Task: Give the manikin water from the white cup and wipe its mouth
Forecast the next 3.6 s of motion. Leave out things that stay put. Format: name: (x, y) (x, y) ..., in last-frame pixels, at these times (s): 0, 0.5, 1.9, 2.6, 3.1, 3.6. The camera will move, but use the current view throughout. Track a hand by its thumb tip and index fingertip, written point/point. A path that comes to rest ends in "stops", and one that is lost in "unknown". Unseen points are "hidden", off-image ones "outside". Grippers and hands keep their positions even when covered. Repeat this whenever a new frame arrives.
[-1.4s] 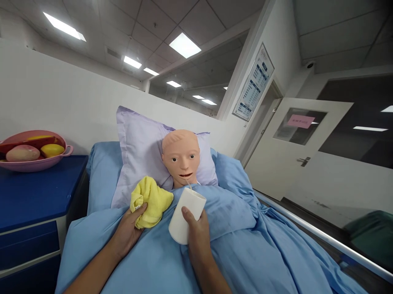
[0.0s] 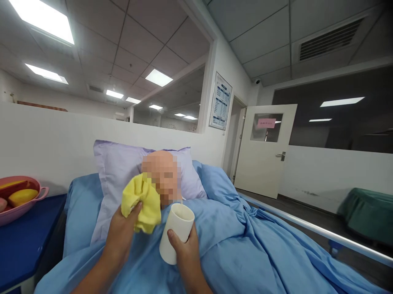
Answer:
white cup with straw: (176, 234) (187, 229) (183, 229) (183, 232) (94, 233) (5, 234)
yellow cloth: (142, 203) (170, 196) (162, 212) (159, 215) (16, 255) outside
left hand: (142, 201)/(138, 195) (172, 204)/(179, 197) (159, 220)/(170, 211) (153, 228)/(167, 218) (13, 241)/(32, 228) outside
right hand: (170, 229)/(178, 217) (183, 218)/(190, 213) (181, 218)/(187, 213) (179, 223)/(185, 219) unknown

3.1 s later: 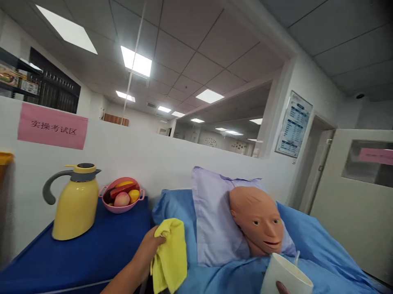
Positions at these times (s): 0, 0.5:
white cup with straw: (209, 257) (143, 226)
yellow cloth: (170, 254) (110, 240)
left hand: (167, 242)/(170, 233) (106, 229)/(108, 220)

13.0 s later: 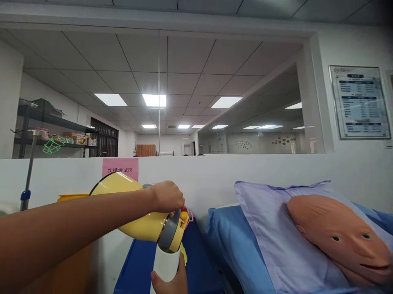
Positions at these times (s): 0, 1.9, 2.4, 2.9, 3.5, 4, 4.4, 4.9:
white cup with straw: (165, 268) hidden hidden (240, 291) outside outside outside outside
yellow cloth: (184, 254) (184, 254) (174, 249) (196, 265) outside outside outside outside
yellow thermos jug: (138, 210) (145, 228) (142, 228) (142, 228) hidden hidden hidden hidden
left hand: (175, 202)/(174, 204) (134, 203)/(134, 209) (181, 272)/(178, 247) (198, 278)/(202, 274) (292, 288)/(295, 288) (318, 282)/(316, 276) (330, 285)/(326, 274) (319, 284)/(329, 276)

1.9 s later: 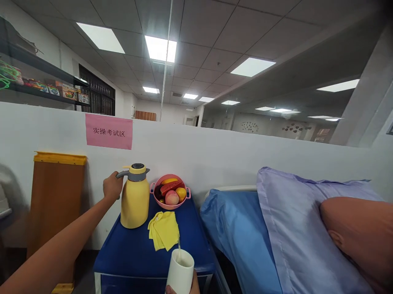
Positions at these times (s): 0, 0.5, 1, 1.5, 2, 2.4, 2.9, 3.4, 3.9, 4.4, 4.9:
yellow cloth: (164, 229) (165, 228) (189, 248) outside outside outside outside outside outside outside outside
left hand: (122, 174)/(121, 180) (171, 251)/(170, 224) (190, 259)/(194, 255) outside outside/(345, 292) outside/(359, 291) outside/(359, 292) outside outside/(344, 292) outside outside

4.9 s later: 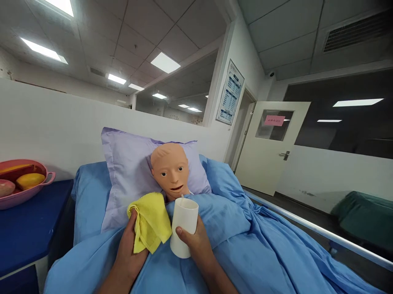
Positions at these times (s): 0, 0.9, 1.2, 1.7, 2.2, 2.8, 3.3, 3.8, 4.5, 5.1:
white cup with straw: (184, 228) (197, 224) (200, 222) (200, 224) (199, 223) (196, 223) (184, 228) stops
yellow cloth: (150, 220) (178, 194) (180, 183) (178, 195) (173, 203) (170, 200) (148, 222) (149, 224) stops
left hand: (139, 210)/(149, 204) (179, 209)/(189, 200) (171, 191)/(181, 179) (168, 207)/(187, 202) (173, 214)/(184, 208) (172, 212)/(184, 207) (147, 219)/(150, 214) stops
right hand: (177, 226)/(182, 213) (190, 219)/(198, 208) (194, 216)/(199, 210) (193, 218)/(201, 210) (193, 217)/(200, 210) (190, 218)/(198, 208) (174, 229)/(184, 214) (171, 229)/(180, 213) (176, 223)/(182, 212) (176, 222)/(181, 211)

